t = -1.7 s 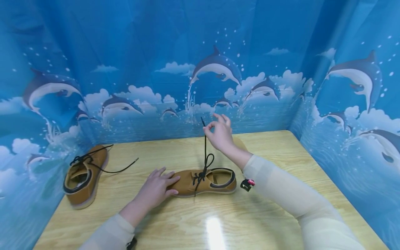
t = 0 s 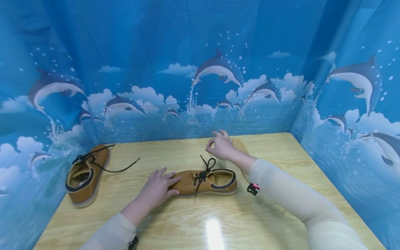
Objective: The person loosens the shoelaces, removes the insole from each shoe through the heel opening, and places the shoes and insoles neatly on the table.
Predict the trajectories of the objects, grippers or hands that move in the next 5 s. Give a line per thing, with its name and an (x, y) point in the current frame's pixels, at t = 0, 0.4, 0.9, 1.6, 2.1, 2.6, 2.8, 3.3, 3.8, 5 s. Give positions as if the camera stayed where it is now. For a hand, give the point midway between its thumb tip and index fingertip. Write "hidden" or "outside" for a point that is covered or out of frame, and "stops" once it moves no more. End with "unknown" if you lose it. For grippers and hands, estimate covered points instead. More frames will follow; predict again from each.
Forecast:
black shoelace: (204, 171) (204, 171) (204, 171) (204, 171) (195, 182) (199, 176) (201, 173) (205, 166) (205, 159) (204, 164)
right hand: (206, 151) (203, 156) (200, 166) (197, 182) (198, 189) (198, 174) (201, 168) (205, 144) (210, 121) (209, 139)

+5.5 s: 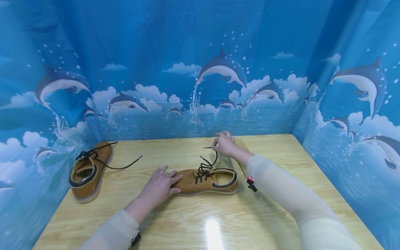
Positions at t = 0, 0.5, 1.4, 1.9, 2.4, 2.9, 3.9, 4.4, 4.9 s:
right hand: (212, 149) (212, 149) (208, 165) (205, 172) (206, 174) (207, 169) (209, 173) (207, 167) (211, 171)

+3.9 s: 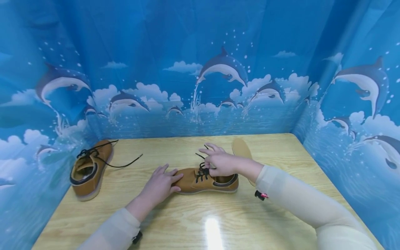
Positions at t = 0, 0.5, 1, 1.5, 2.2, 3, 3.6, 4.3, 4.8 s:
black shoelace: (202, 169) (203, 168) (204, 170) (205, 167) (208, 157) (213, 150) (211, 157) (209, 163) (209, 163)
right hand: (209, 172) (207, 166) (212, 170) (209, 164) (214, 139) (221, 121) (216, 130) (217, 135) (217, 145)

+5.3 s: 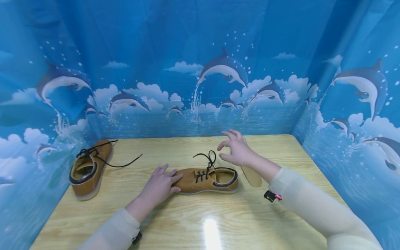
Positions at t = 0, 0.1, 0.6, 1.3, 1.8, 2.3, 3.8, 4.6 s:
right hand: (218, 154) (219, 156) (219, 165) (221, 173) (222, 176) (222, 178) (217, 184) (213, 185)

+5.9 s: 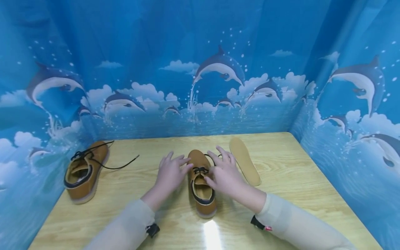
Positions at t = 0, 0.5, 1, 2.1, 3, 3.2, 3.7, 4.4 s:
left hand: (191, 162) (194, 173) (195, 177) (184, 182) (190, 172) (187, 172) (183, 176) (183, 177)
right hand: (207, 179) (206, 180) (206, 180) (217, 177) (209, 174) (212, 172) (218, 171) (217, 172)

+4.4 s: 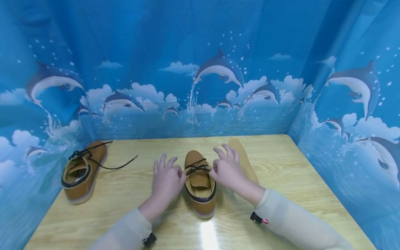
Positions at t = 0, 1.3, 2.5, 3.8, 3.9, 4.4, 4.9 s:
left hand: (181, 178) (187, 183) (186, 151) (195, 154) (194, 154) (187, 157) (182, 160)
right hand: (216, 173) (212, 181) (211, 182) (212, 183) (212, 183) (214, 179) (213, 175)

